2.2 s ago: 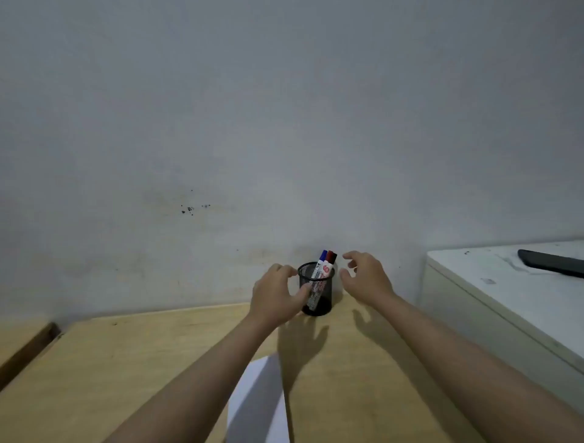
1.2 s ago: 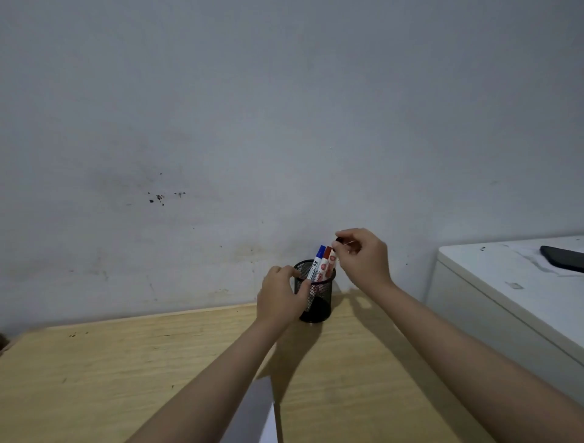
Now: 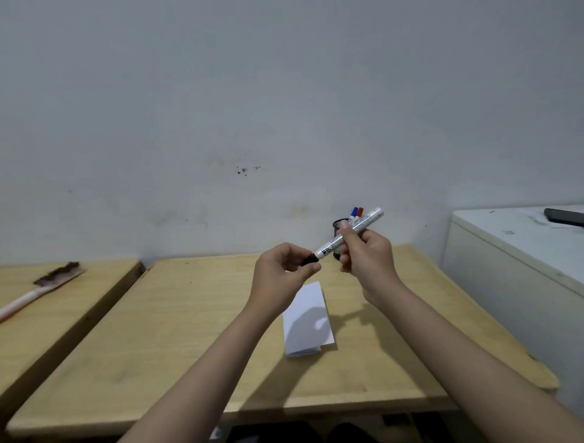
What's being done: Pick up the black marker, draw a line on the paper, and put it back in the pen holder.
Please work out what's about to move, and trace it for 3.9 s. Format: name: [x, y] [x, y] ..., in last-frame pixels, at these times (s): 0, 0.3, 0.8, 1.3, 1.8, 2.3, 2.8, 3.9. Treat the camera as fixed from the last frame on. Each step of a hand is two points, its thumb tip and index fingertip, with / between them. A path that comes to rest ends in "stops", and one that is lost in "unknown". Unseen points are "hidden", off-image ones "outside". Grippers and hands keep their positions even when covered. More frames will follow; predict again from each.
black marker with white barrel: [345, 236] [348, 227] [357, 226] [339, 250] [313, 276] [308, 278] [315, 277] [331, 250]
black marker cap: [309, 260] [315, 251] [286, 267] [285, 276] [285, 276] [285, 276] [285, 276] [295, 255]
left hand: [319, 265]/[314, 258] [316, 253]/[320, 253] [284, 264]/[288, 260] [283, 276]/[279, 268] [296, 304]/[286, 295] [293, 308]/[286, 299] [293, 309]/[285, 300] [293, 256]/[297, 248]
right hand: [340, 221]/[337, 239] [327, 226]/[327, 243] [338, 228]/[337, 239] [313, 244]/[318, 251] [291, 271]/[300, 280] [289, 280]/[298, 283] [294, 277]/[303, 280] [318, 235]/[321, 249]

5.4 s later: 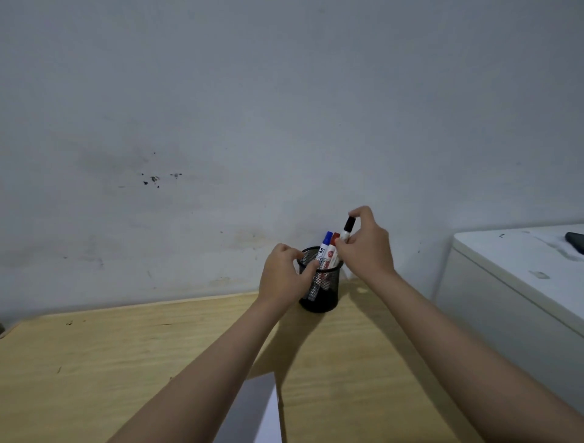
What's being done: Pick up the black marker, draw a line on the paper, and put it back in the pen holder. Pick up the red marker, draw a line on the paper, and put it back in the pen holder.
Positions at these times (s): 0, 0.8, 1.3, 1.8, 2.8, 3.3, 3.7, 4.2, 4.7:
black marker with white barrel: [339, 250] [322, 276] stops
red marker with white barrel: [328, 266] [320, 261] [300, 247] [309, 257] [314, 292] [279, 340] [262, 368] [257, 369] [276, 364]
black marker cap: [349, 224] hidden hidden hidden hidden [336, 242] stops
red marker cap: [335, 238] [325, 239] [267, 301] [252, 310] [216, 348] [205, 358] stops
left hand: [317, 259]/[304, 255] [307, 252]/[311, 257] [280, 274]/[267, 265] [256, 319]/[257, 325] [206, 356]/[213, 341] [222, 413]/[208, 381] [224, 437]/[210, 394] [219, 418]/[214, 390] [215, 414]/[204, 370]
right hand: [343, 240]/[348, 219] [320, 243]/[324, 237] [320, 260]/[329, 254] [272, 250]/[281, 288] [284, 295]/[301, 316] [238, 341]/[251, 345] [231, 363]/[246, 375] [232, 373]/[243, 381] [246, 353]/[260, 367]

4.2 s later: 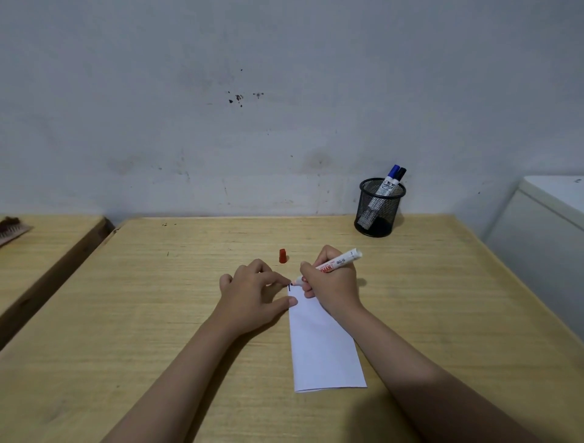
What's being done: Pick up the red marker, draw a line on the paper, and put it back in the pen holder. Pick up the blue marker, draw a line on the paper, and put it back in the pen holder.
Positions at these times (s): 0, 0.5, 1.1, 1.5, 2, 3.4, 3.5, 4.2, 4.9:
red marker with white barrel: [328, 268] [344, 265] [365, 250] [378, 246] [364, 230] [389, 201] [389, 194] stops
blue marker with white barrel: [380, 195] [380, 195] [380, 195] [380, 195] [380, 195] [380, 195] [385, 190] [388, 169] [419, 201]
red marker cap: [283, 256] [283, 256] [300, 245] [324, 253] [321, 228] [406, 176] [400, 172] stops
blue marker cap: [394, 171] [394, 171] [394, 171] [394, 171] [394, 171] [394, 171] [397, 169] [383, 191] [356, 235]
left hand: [298, 296]/[291, 280] [297, 293]/[285, 262] [297, 251]/[296, 245] [319, 257]/[319, 250] [323, 229]/[316, 224] [386, 192]/[369, 183] [385, 191]/[369, 183] [381, 165]/[384, 170] [370, 247]/[362, 234]
right hand: [306, 268]/[318, 273] [319, 255]/[332, 264] [337, 230]/[353, 245] [344, 229]/[366, 246] [349, 221]/[363, 241] [397, 173]/[409, 162] [396, 167]/[405, 160] [387, 184]/[385, 178] [398, 180]/[383, 209]

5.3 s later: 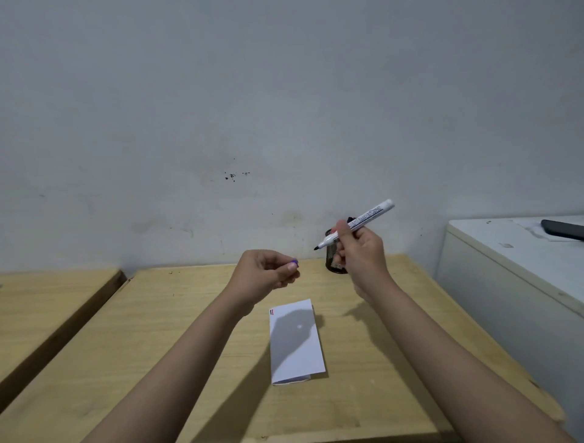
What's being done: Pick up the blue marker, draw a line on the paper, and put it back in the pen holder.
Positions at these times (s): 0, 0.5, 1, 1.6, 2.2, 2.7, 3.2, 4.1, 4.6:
blue marker with white barrel: [356, 224] [345, 247] [327, 260] [302, 295] [300, 296] [307, 295] [313, 288] [321, 262] [308, 257]
blue marker cap: [294, 263] [268, 294] [268, 295] [268, 295] [268, 295] [268, 295] [266, 296] [283, 267] [282, 255]
left hand: [293, 266]/[297, 268] [266, 297]/[271, 293] [272, 311]/[265, 299] [279, 333]/[273, 311] [276, 325]/[273, 308] [276, 325]/[271, 308] [265, 299]/[274, 296] [281, 268]/[282, 265] [285, 254]/[286, 253]
right hand: [338, 220]/[333, 236] [325, 248]/[330, 266] [304, 262]/[307, 274] [281, 288]/[290, 302] [282, 294]/[290, 305] [288, 289]/[294, 300] [299, 274]/[296, 286] [299, 252]/[303, 267] [306, 256]/[312, 252]

